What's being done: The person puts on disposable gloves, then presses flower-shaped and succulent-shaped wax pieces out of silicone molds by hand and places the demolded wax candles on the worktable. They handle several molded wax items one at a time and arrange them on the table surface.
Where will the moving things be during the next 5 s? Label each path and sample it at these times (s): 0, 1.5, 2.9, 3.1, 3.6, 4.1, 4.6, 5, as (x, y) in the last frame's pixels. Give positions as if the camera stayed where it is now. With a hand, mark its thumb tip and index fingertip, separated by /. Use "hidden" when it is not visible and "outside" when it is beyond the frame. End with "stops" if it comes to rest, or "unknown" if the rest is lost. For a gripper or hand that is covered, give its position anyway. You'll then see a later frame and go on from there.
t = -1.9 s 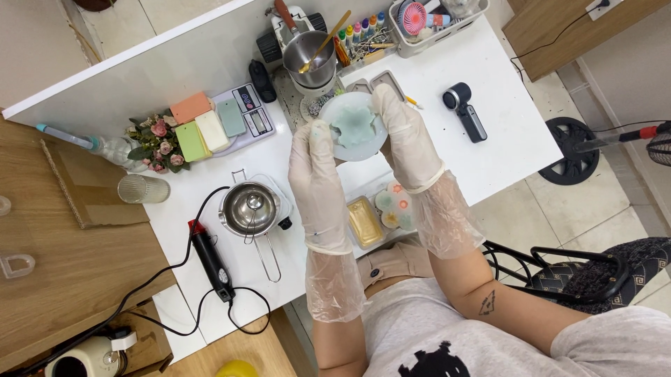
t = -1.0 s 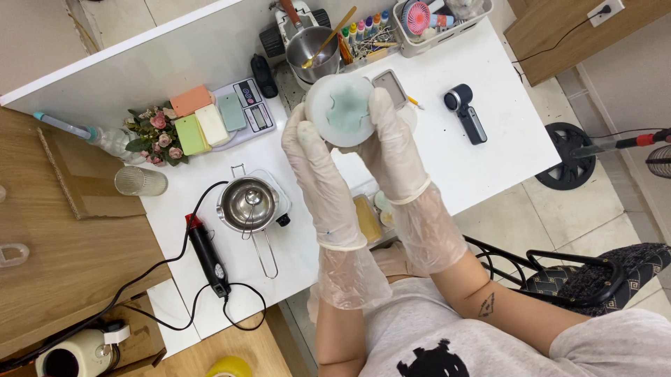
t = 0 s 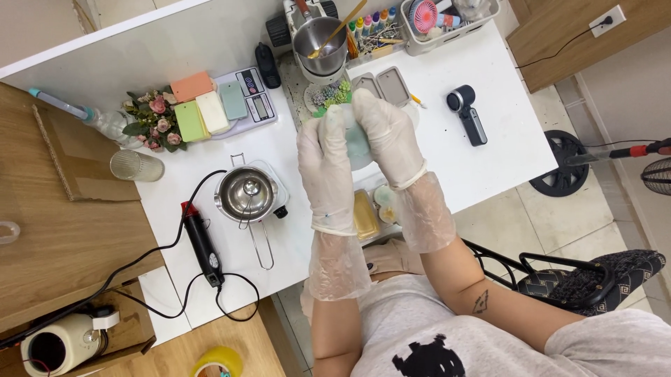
round white silicone mold: (351, 136) (329, 123) (356, 138) (354, 137) (351, 137) (331, 111) (346, 130) (347, 133)
teal succulent wax candle: (356, 140) (338, 127) (355, 138) (353, 136) (351, 137) (334, 112) (349, 134) (347, 140)
left hand: (331, 116)/(340, 117) (291, 120)/(312, 105) (328, 103)/(340, 110) (324, 101)/(337, 105) (318, 101)/(336, 100) (297, 116)/(312, 108) (311, 117)/(329, 108) (302, 116)/(332, 104)
right hand: (361, 97)/(349, 120) (367, 94)/(344, 137) (357, 94)/(346, 106) (357, 90)/(350, 112) (356, 88)/(354, 118) (363, 86)/(347, 102) (367, 94)/(362, 117) (374, 95)/(365, 119)

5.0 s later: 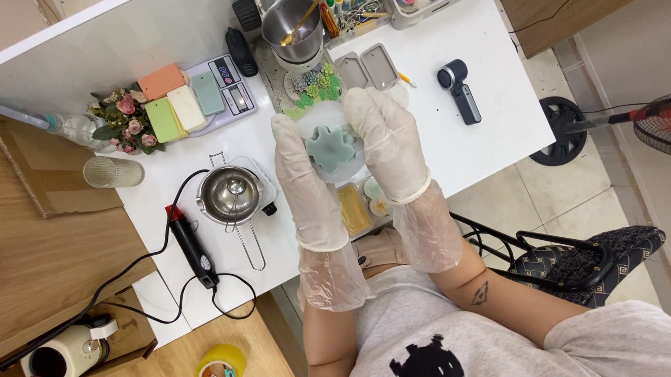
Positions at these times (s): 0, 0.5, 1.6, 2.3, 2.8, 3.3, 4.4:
round white silicone mold: (329, 141) (333, 145) (350, 138) (330, 119) (337, 147) (349, 177) (358, 213)
teal succulent wax candle: (330, 149) (333, 147) (359, 140) (340, 120) (339, 157) (349, 186) (347, 230)
left hand: (278, 128)/(311, 110) (279, 127)/(307, 109) (312, 140)/(324, 131) (310, 135)/(323, 128) (298, 139)/(316, 134) (304, 147)/(336, 155) (290, 171)/(334, 178)
right hand: (357, 98)/(349, 123) (362, 94)/(339, 106) (374, 75)/(340, 102) (347, 87)/(333, 91) (345, 116)/(338, 117) (365, 138)/(353, 153) (389, 175)/(359, 184)

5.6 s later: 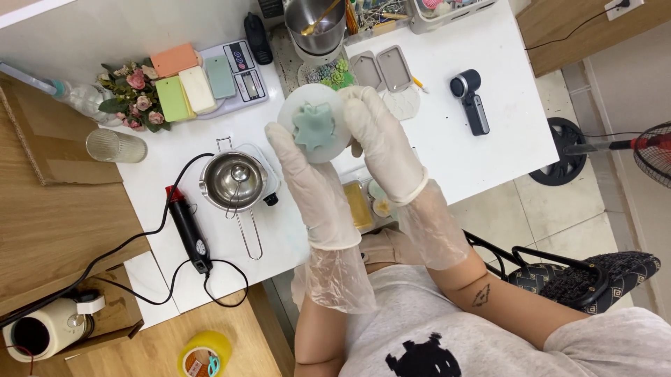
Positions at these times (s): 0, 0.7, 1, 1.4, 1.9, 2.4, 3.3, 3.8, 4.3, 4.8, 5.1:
round white silicone mold: (315, 123) (341, 137) (339, 143) (336, 142) (343, 137) (345, 126) (319, 137) (332, 129) (332, 129) (337, 129) (330, 130)
teal succulent wax candle: (313, 126) (342, 143) (339, 150) (331, 151) (339, 142) (345, 130) (317, 135) (348, 92) (370, 88) (409, 72) (464, 69)
left hand: (272, 136)/(302, 109) (304, 118)/(324, 109) (295, 124)/(320, 123) (285, 122)/(322, 121) (302, 120)/(321, 113) (307, 107)/(327, 102) (287, 120)/(306, 111) (302, 114)/(318, 106) (300, 117)/(318, 108) (294, 117)/(320, 105) (290, 119)/(311, 108)
right hand: (356, 105)/(335, 106) (351, 108)/(341, 114) (358, 109)/(345, 117) (353, 112)/(344, 124) (353, 107)/(346, 115) (352, 94)/(347, 105) (315, 155)/(290, 114) (367, 87)/(346, 69) (408, 70)/(366, 67) (448, 60)/(407, 51) (450, 86)/(458, 48)

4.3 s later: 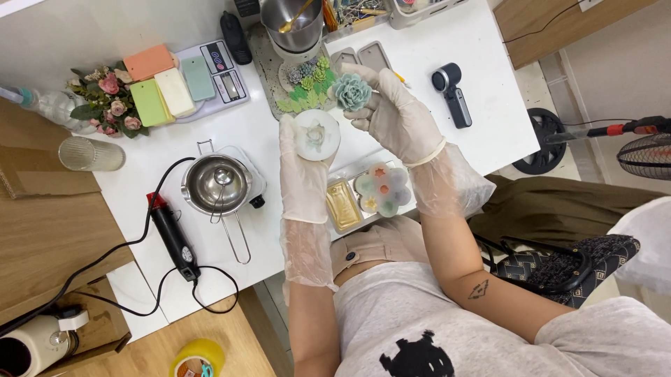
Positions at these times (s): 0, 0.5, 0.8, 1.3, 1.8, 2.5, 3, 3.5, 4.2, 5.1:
round white silicone mold: (316, 134) (321, 134) (314, 135) (315, 144) (310, 166) (322, 171) (351, 139) (367, 117) (370, 122) (374, 128)
teal succulent wax candle: (351, 91) (390, 73) (445, 68) (418, 93) (406, 87) (370, 105) (375, 106) (390, 99) stops
left hand: (282, 123)/(301, 113) (276, 123)/(302, 110) (272, 126)/(294, 113) (276, 137)/(290, 122) (275, 167)/(288, 149) (289, 176)/(297, 158) (325, 133)/(327, 121) (346, 109)/(354, 104) (370, 150)/(366, 102) (377, 167)/(377, 100)
right hand: (388, 72)/(347, 70) (428, 60)/(387, 53) (431, 86)/(438, 48) (402, 103)/(412, 79) (390, 90)/(401, 74) (360, 119)/(360, 96) (378, 112)/(378, 94) (376, 140)/(370, 123) (376, 149)/(378, 131) (378, 150)/(393, 142)

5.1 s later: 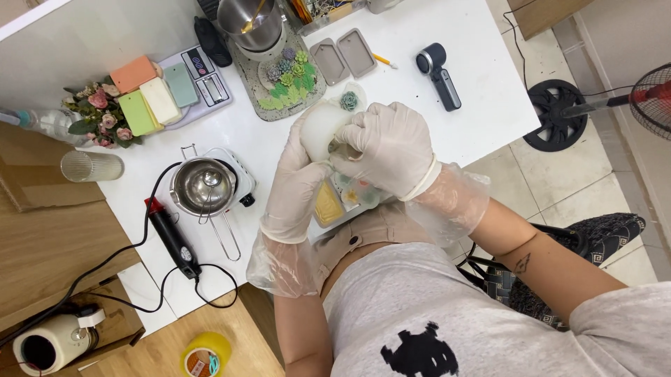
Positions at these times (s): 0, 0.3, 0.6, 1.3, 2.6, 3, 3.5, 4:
round white silicone mold: (326, 132) (323, 129) (325, 127) (302, 136) (306, 133) (316, 126) (324, 131) (321, 132)
left hand: (330, 171)/(327, 104) (328, 165)/(324, 103) (326, 160)/(326, 104) (297, 153)/(295, 117) (290, 127)/(294, 112) (307, 127)/(302, 111) (320, 132)/(313, 110) (323, 132)/(311, 115)
right hand: (335, 154)/(347, 144) (331, 150)/(341, 143) (333, 150)/(340, 140) (378, 86)/(378, 83) (376, 93)/(379, 75) (332, 145)/(324, 124) (338, 149)/(332, 137) (335, 150)/(332, 139)

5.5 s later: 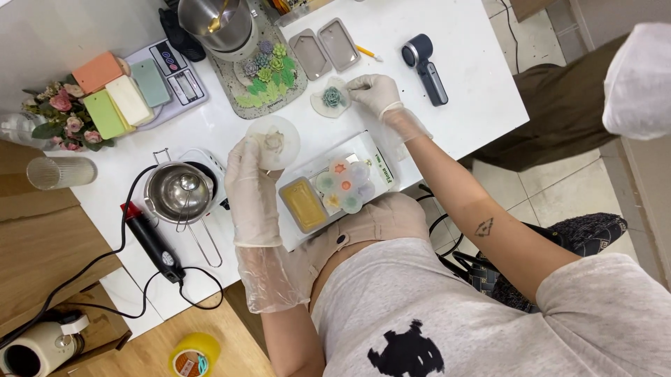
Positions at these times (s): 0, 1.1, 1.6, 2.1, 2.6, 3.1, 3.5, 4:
round white silicone mold: (273, 142) (308, 133) (313, 150) (312, 159) (310, 157) (316, 157) (324, 158) (277, 161)
left hand: (248, 143)/(258, 133) (279, 140)/(279, 119) (294, 135)/(297, 131) (287, 137)/(304, 149) (290, 138)/(305, 151) (299, 139)/(311, 154) (305, 139)/(311, 152) (252, 146)/(263, 152)
right hand: (349, 95)/(348, 86) (313, 141)/(311, 100) (313, 144)/(302, 115) (315, 160)/(306, 143) (314, 167)/(304, 147) (320, 166)/(312, 151) (330, 163)/(325, 151) (352, 93)/(354, 90)

